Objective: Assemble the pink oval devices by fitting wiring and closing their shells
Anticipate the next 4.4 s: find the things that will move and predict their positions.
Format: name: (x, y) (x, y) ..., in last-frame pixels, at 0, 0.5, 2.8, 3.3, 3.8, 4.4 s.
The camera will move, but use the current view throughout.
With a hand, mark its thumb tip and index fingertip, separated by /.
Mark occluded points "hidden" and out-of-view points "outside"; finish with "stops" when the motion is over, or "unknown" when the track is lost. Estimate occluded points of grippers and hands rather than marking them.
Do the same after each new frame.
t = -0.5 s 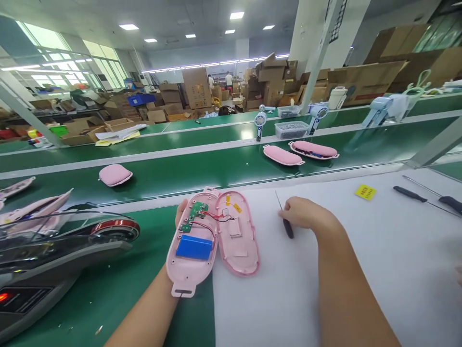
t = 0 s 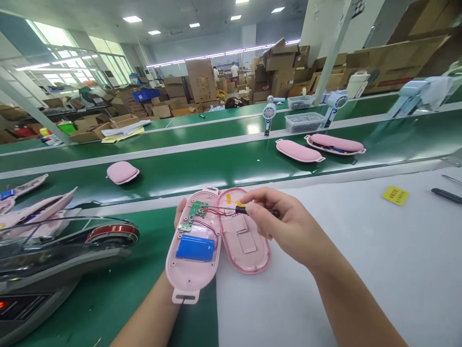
pink oval device: hidden hidden hidden (216, 243) (210, 243) (206, 241)
small black screwdriver: (247, 209) (234, 216) (225, 249) (277, 205) (283, 212) (283, 212)
right hand: (247, 205)/(240, 204) (227, 222)/(224, 221) (219, 241)/(211, 243) (275, 206)/(269, 209) (237, 218)/(229, 218) (212, 219)/(218, 199)

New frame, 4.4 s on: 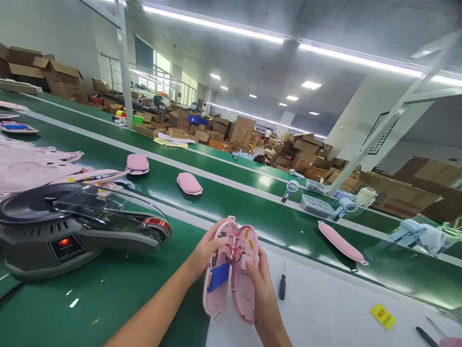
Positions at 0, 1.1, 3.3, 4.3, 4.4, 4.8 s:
pink oval device: (231, 270) (226, 269) (257, 308) (232, 256) (233, 254) (236, 252)
left hand: (228, 238)/(231, 220) (228, 250)/(229, 226) (245, 271)/(274, 264) (227, 257)/(231, 250) (222, 250)/(226, 241) (216, 243)/(222, 240)
right hand: (248, 255)/(247, 240) (235, 254)/(233, 240) (284, 253)/(267, 288) (247, 255)/(243, 248) (252, 253)/(247, 243) (260, 256)/(253, 248)

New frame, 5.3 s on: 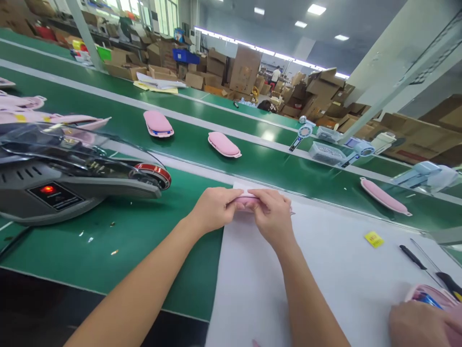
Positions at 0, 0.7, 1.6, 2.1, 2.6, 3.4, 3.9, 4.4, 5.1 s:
pink oval device: (245, 201) (248, 197) (238, 201) (239, 198) (232, 192) (234, 196) (244, 194) (243, 167) (251, 160)
pink oval device: (158, 123) (158, 123) (158, 123) (158, 123) (158, 123) (158, 123) (158, 123) (158, 123) (171, 119)
left hand: (237, 201)/(243, 202) (234, 191)/(238, 185) (235, 191)/(244, 195) (233, 192)/(238, 191) (228, 190)/(233, 188) (233, 197)/(238, 189) (229, 190)/(234, 177) (246, 225)/(251, 228) (242, 202)/(248, 200)
right hand: (254, 200)/(246, 194) (263, 198)/(261, 191) (255, 198)/(249, 192) (252, 197)/(249, 186) (250, 191)/(239, 184) (246, 200)/(244, 189) (254, 196)/(251, 187) (240, 162)/(240, 165) (197, 142)/(202, 136)

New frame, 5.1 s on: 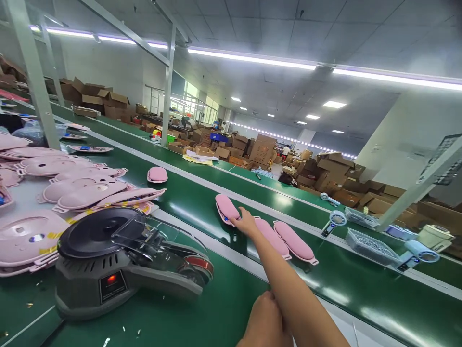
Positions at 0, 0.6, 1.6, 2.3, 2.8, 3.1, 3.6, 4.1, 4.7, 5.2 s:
pink oval device: (227, 209) (247, 213) outside outside outside outside outside outside outside outside
left hand: (292, 323)/(298, 320) (272, 285)/(269, 291) (290, 287)/(307, 301) (282, 278)/(302, 289) (281, 276)/(302, 290) (292, 287)/(312, 300) (306, 311)/(323, 328) (316, 316)/(334, 323) (328, 326)/(327, 302) (334, 330)/(333, 306)
right hand: (232, 217)/(236, 212) (240, 223)/(248, 215) (329, 321)/(314, 300) (321, 317)/(309, 306) outside/(295, 344) (314, 336)/(307, 342) (332, 330)/(315, 325) (347, 327)/(333, 317) (326, 342)/outside outside

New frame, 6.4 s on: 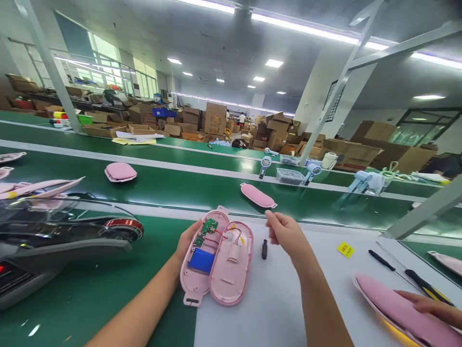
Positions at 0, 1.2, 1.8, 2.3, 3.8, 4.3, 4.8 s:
small black screwdriver: (264, 247) (255, 227) (228, 237) (224, 241) (215, 236) (218, 240) (220, 241)
left hand: (207, 221)/(223, 228) (198, 213)/(219, 214) (197, 214)/(216, 215) (196, 215)/(214, 217) (196, 215)/(219, 218) (201, 217)/(224, 220) (202, 217)/(225, 224)
right hand: (259, 222)/(256, 231) (254, 230)/(255, 227) (226, 240)/(229, 238) (221, 243)/(219, 245) (230, 247)/(222, 261) stops

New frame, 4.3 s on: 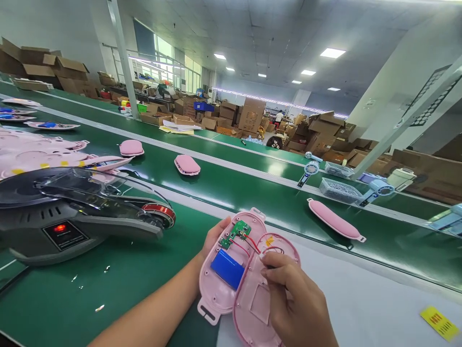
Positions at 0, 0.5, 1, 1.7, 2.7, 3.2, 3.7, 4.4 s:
small black screwdriver: (263, 260) (265, 263) (274, 274) (309, 294) hidden hidden hidden hidden
pink oval device: (243, 275) (243, 274) (240, 271) (246, 271) (258, 293) (260, 295) (261, 297) (253, 269)
left hand: (236, 219)/(262, 230) (236, 219)/(262, 234) (233, 218)/(253, 225) (240, 221)/(257, 233) (263, 246)/(276, 234) (263, 246)/(276, 233) (263, 243)/(275, 232) (243, 229)/(257, 238)
right hand: (279, 274)/(269, 286) (277, 274)/(267, 289) (282, 285)/(287, 308) (295, 250)/(287, 248) (269, 260)/(262, 270) (276, 262)/(263, 269) (274, 262)/(258, 268) (277, 249)/(288, 230)

